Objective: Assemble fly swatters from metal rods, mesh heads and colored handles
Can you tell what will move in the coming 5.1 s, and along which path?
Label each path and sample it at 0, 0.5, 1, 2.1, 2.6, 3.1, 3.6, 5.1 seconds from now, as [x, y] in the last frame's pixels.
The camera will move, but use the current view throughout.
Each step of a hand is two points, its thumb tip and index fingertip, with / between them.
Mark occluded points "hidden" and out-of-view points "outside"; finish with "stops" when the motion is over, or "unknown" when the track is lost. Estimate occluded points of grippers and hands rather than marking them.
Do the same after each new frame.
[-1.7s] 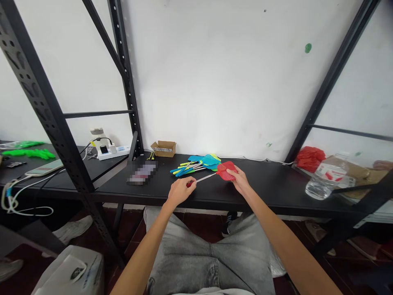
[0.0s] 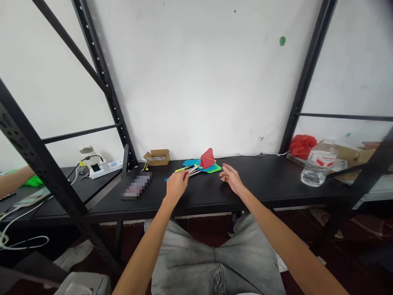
red fly swatter: [198, 168] [205, 170] [214, 172] [218, 168] [202, 170] [217, 178] [216, 185] [215, 180]
bunch of blue, yellow and green fly swatters: [193, 169] [195, 165] [203, 170] [204, 172] [189, 175] [196, 175] [196, 176] [188, 176]
left hand: [188, 175]/[188, 174] [194, 171]/[189, 163] [201, 183]/[201, 170] [199, 178]/[198, 177] [190, 188]/[186, 179] [205, 188]/[202, 178] [202, 191]/[201, 180] [216, 182]/[219, 189]
right hand: [224, 167]/[223, 164] [219, 171]/[216, 169] [212, 175]/[212, 174] [205, 188]/[202, 171] [196, 185]/[191, 175] [213, 182]/[211, 178] [216, 184]/[210, 177] [216, 168]/[211, 177]

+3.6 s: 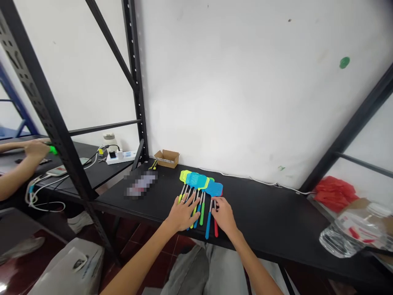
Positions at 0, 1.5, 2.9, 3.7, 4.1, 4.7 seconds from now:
red fly swatter: [216, 210] [215, 212] [217, 208] [205, 203] [221, 205] [218, 199]
left hand: [200, 214]/[201, 199] [215, 216]/[216, 223] [199, 227]/[200, 231] [198, 215]/[198, 227] [199, 226]/[196, 241] [199, 224]/[199, 235]
right hand: [216, 209]/[211, 199] [219, 199]/[212, 205] [217, 202]/[212, 205] [209, 189]/[207, 197] [244, 177]/[243, 183] [210, 199]/[208, 207]

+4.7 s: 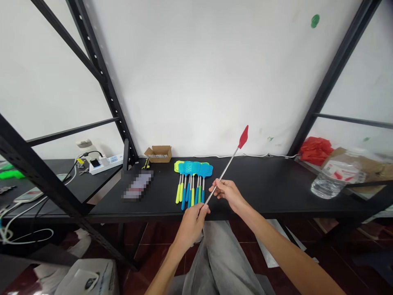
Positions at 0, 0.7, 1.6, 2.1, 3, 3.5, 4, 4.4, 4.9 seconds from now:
red fly swatter: [221, 177] [221, 187] [208, 219] [199, 220] [214, 186] [223, 176] [226, 176] [227, 178] [235, 171]
left hand: [208, 204]/[210, 215] [190, 232]/[190, 246] unknown
right hand: [213, 179]/[212, 187] [234, 160]/[234, 165] [267, 154]/[252, 158] [271, 154]/[263, 157] [292, 157]/[283, 157] [298, 164]/[289, 162] [267, 161]/[259, 162] [245, 168]/[234, 169] [235, 170]/[230, 173]

